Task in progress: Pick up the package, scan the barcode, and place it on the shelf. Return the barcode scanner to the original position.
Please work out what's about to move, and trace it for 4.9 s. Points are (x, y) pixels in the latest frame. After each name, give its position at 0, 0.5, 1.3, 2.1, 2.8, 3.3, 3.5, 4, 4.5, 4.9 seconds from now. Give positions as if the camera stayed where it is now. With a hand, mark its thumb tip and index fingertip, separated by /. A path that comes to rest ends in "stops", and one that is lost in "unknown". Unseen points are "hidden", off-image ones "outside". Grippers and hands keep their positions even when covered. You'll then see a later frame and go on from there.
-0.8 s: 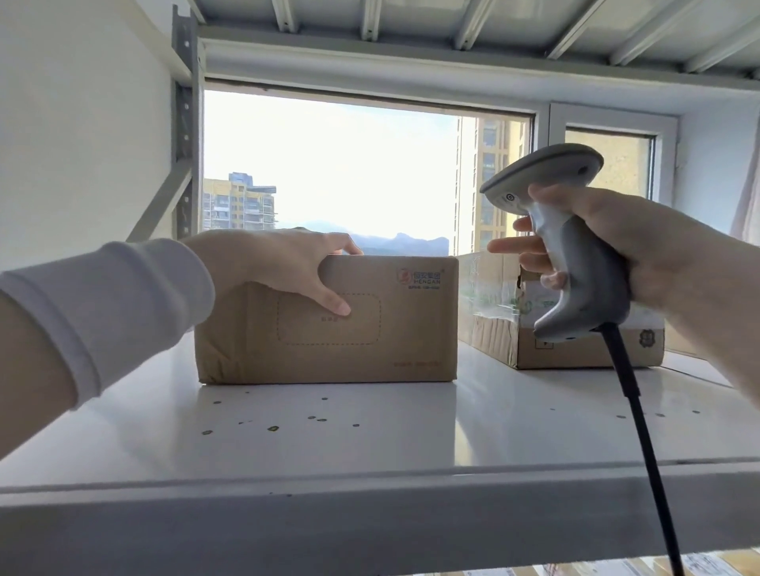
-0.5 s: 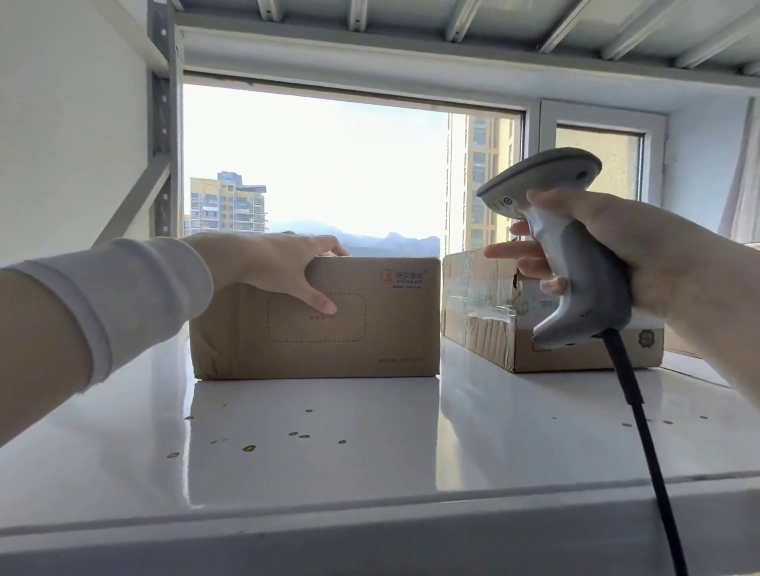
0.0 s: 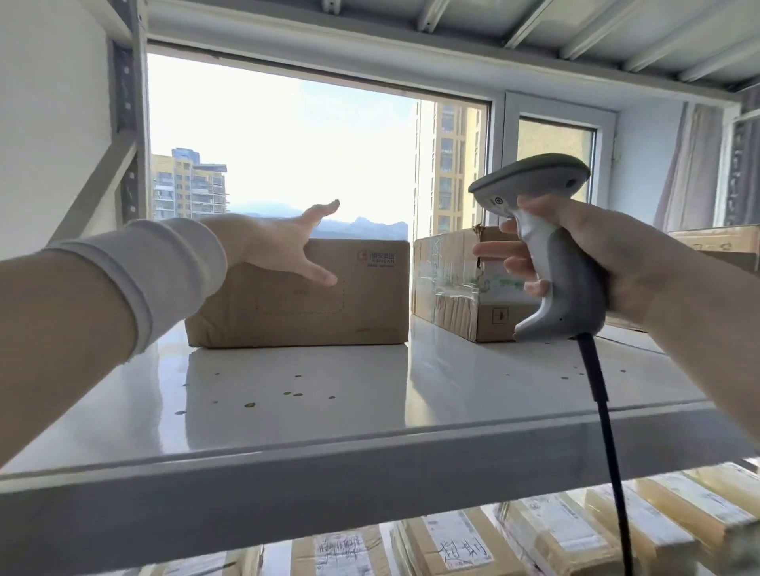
gray corded barcode scanner: (556, 249) outside hidden hidden hidden hidden hidden hidden hidden hidden
left hand: (339, 284)/(340, 207) outside unknown
right hand: (508, 204)/(498, 223) outside unknown

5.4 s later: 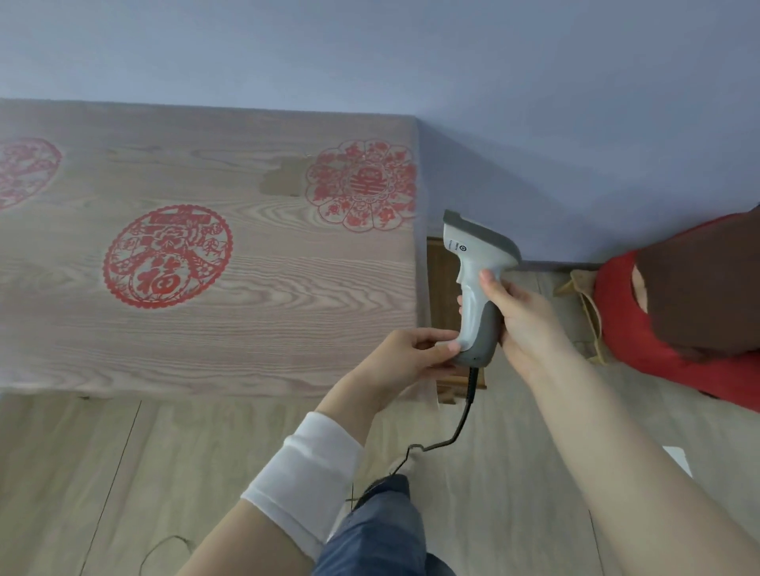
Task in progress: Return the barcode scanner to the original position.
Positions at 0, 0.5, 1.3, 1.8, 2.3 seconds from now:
gray corded barcode scanner: (477, 290) (548, 243) (501, 300) (460, 325) (457, 325)
left hand: (457, 346)/(461, 338) (523, 291)/(524, 293) (493, 330)/(490, 334) (453, 348)/(450, 352) (450, 349)/(446, 356)
right hand: (478, 271)/(467, 280) (548, 230)/(535, 236) (501, 295)/(496, 297) (460, 323)/(465, 324) (458, 323)/(462, 324)

